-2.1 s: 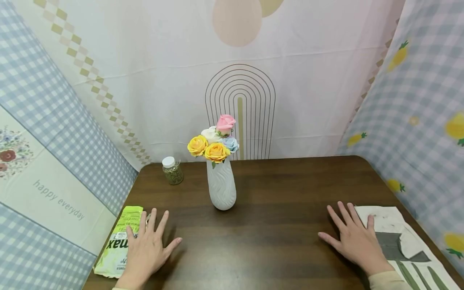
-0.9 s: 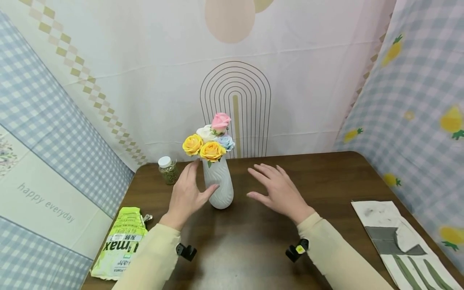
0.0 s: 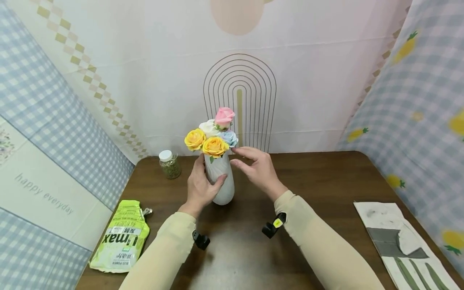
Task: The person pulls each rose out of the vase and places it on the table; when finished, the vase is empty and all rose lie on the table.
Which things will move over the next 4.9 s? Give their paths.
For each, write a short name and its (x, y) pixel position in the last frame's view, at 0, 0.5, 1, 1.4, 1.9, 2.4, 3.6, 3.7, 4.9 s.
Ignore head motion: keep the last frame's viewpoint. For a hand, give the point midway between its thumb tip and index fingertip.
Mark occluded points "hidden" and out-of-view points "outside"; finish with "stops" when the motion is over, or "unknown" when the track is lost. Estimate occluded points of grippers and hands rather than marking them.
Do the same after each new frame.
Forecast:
light blue rose: (230, 139) (229, 138) (228, 141) (230, 140) (227, 137) (229, 134) (230, 135) (230, 136) (235, 129)
right hand: (234, 156) (226, 154) (225, 149) (226, 147) (225, 146) (225, 140) (225, 143) (226, 143) (228, 136)

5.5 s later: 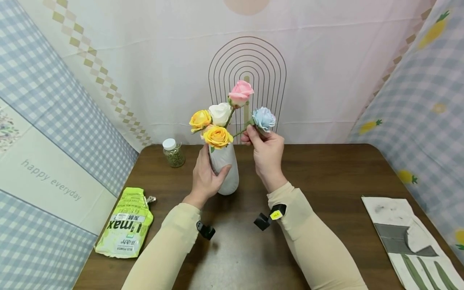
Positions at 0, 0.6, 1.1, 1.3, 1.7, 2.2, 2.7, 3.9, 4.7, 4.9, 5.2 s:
light blue rose: (263, 120) (292, 115) (348, 114) (366, 117) (364, 133) (343, 144) (333, 157) (331, 164) (334, 165) stops
right hand: (248, 127) (273, 119) (328, 117) (342, 121) (349, 140) (346, 154) (336, 165) (333, 174) stops

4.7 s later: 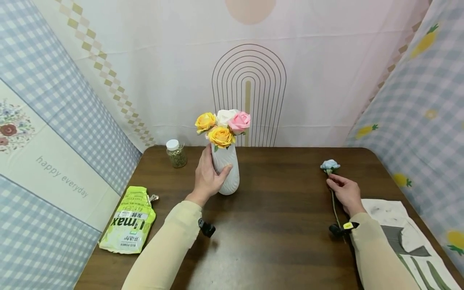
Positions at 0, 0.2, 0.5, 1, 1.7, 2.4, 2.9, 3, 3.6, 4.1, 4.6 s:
pink rose: (239, 122) (239, 122) (239, 122) (239, 122) (247, 119) (244, 116) (261, 109) (262, 110) (284, 115) (304, 117) (327, 115)
right hand: (329, 176) (330, 176) (332, 175) (289, 156) (237, 143) (232, 141) (238, 131) (240, 131) (252, 130) (271, 127) (298, 121)

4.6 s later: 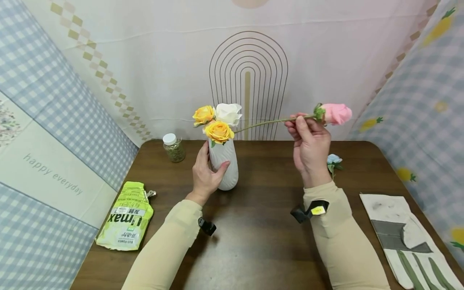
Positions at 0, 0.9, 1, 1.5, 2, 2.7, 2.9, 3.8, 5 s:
pink rose: (335, 114) (362, 127) (358, 125) (328, 125) (314, 134) (313, 149) (314, 152) (316, 157) (319, 159)
right hand: (300, 116) (334, 141) (333, 142) (327, 146) (319, 154) (317, 165) (318, 167) (320, 172) (269, 156)

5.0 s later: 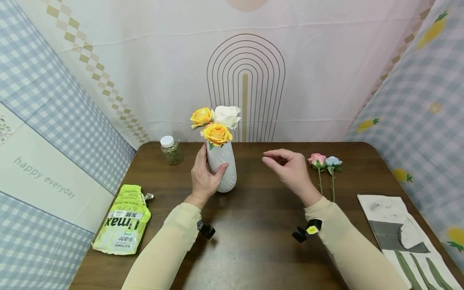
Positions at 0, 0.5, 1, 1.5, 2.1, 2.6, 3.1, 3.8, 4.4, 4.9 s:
golden yellow rose: (217, 135) (217, 135) (213, 135) (211, 134) (216, 133) (223, 134) (231, 124) (244, 123) (243, 122) (240, 118)
right hand: (267, 158) (229, 150) (218, 148) (214, 141) (218, 144) (225, 141) (228, 133) (233, 129) (227, 133) (229, 136)

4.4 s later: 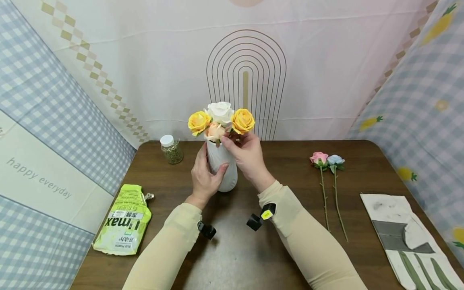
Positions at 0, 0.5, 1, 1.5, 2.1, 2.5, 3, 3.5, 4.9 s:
golden yellow rose: (243, 121) (240, 117) (246, 116) (256, 113) (286, 107) (327, 104) (358, 124) (350, 147) (309, 151)
right hand: (227, 133) (229, 136) (231, 133) (237, 128) (258, 118) (296, 113) (327, 132) (325, 156) (311, 165)

